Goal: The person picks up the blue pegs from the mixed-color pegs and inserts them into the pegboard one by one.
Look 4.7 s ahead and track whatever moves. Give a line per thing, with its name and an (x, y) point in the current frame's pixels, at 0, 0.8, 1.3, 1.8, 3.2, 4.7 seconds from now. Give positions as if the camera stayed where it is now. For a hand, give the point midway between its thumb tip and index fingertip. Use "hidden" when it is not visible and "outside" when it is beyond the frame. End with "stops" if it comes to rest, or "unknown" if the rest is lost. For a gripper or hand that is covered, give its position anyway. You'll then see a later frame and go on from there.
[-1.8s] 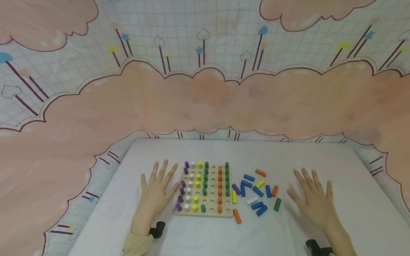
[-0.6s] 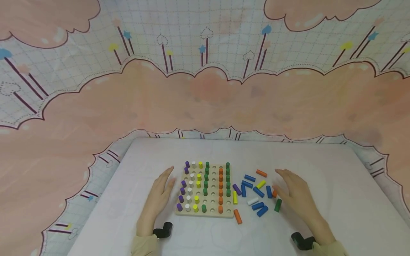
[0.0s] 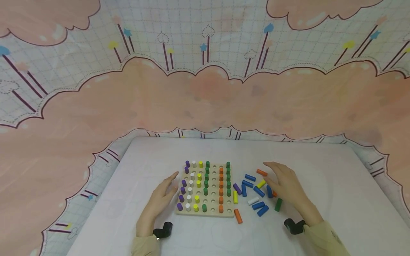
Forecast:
blue wooden peg: (250, 178) (250, 178) (250, 178) (248, 177) (249, 172) (230, 164)
left hand: (174, 179) (176, 187) stops
right hand: (260, 171) (247, 170) (243, 172) (242, 175) (243, 172) (223, 165)

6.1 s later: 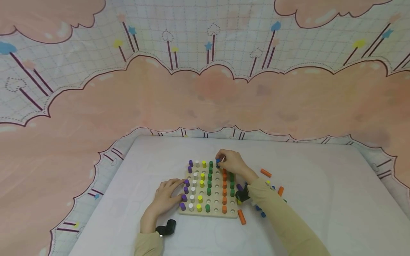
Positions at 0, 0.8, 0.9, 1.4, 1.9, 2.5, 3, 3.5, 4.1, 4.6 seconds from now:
right hand: (212, 162) (213, 163) (213, 163) (213, 163) (219, 161) (232, 166) (240, 174) (244, 180) stops

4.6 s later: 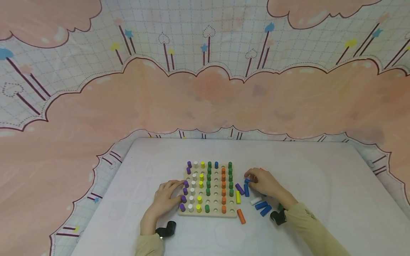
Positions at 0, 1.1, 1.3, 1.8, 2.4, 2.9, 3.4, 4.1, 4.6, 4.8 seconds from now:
blue wooden peg: (248, 181) (237, 171) (233, 170) (224, 167) (218, 167) (217, 168) (217, 169) stops
right hand: (242, 180) (232, 171) (228, 170) (218, 168) (212, 167) stops

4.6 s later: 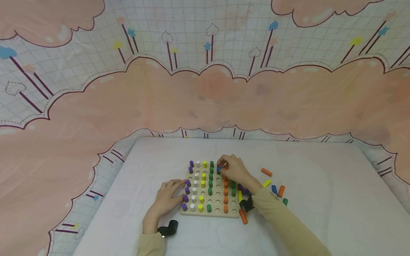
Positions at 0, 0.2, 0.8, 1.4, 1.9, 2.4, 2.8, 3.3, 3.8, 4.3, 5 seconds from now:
blue wooden peg: (248, 193) (248, 193) (248, 193) (248, 193) (248, 193) (249, 191) (248, 190) (248, 187) (247, 183) (243, 177) (232, 173)
right hand: (215, 168) (216, 166) (229, 167) (240, 178) (243, 183) (241, 185) (241, 186) (242, 186) (241, 182) (237, 177) (225, 172)

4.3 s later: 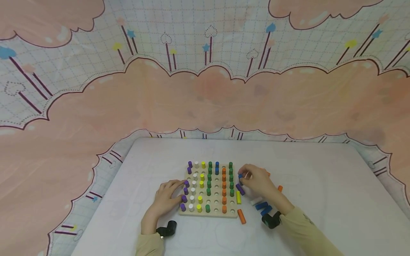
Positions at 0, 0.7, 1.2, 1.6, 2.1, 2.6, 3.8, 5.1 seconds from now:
blue wooden peg: (241, 177) (230, 173) (221, 174) (217, 175) stops
right hand: (235, 177) (224, 172) (215, 173) (212, 174) (211, 175) (210, 176) (216, 174) (249, 185)

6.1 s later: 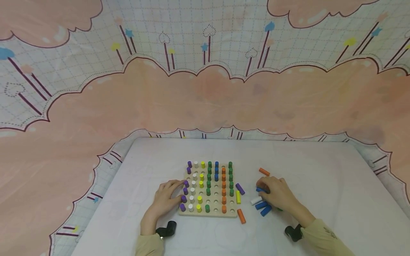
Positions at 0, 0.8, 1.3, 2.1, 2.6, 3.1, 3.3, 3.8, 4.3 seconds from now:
blue wooden peg: (261, 191) (258, 189) (251, 184) (234, 178) (222, 178) (217, 179) (216, 181) stops
right hand: (253, 189) (250, 189) (244, 184) (228, 179) (216, 178) (212, 179) (212, 180) stops

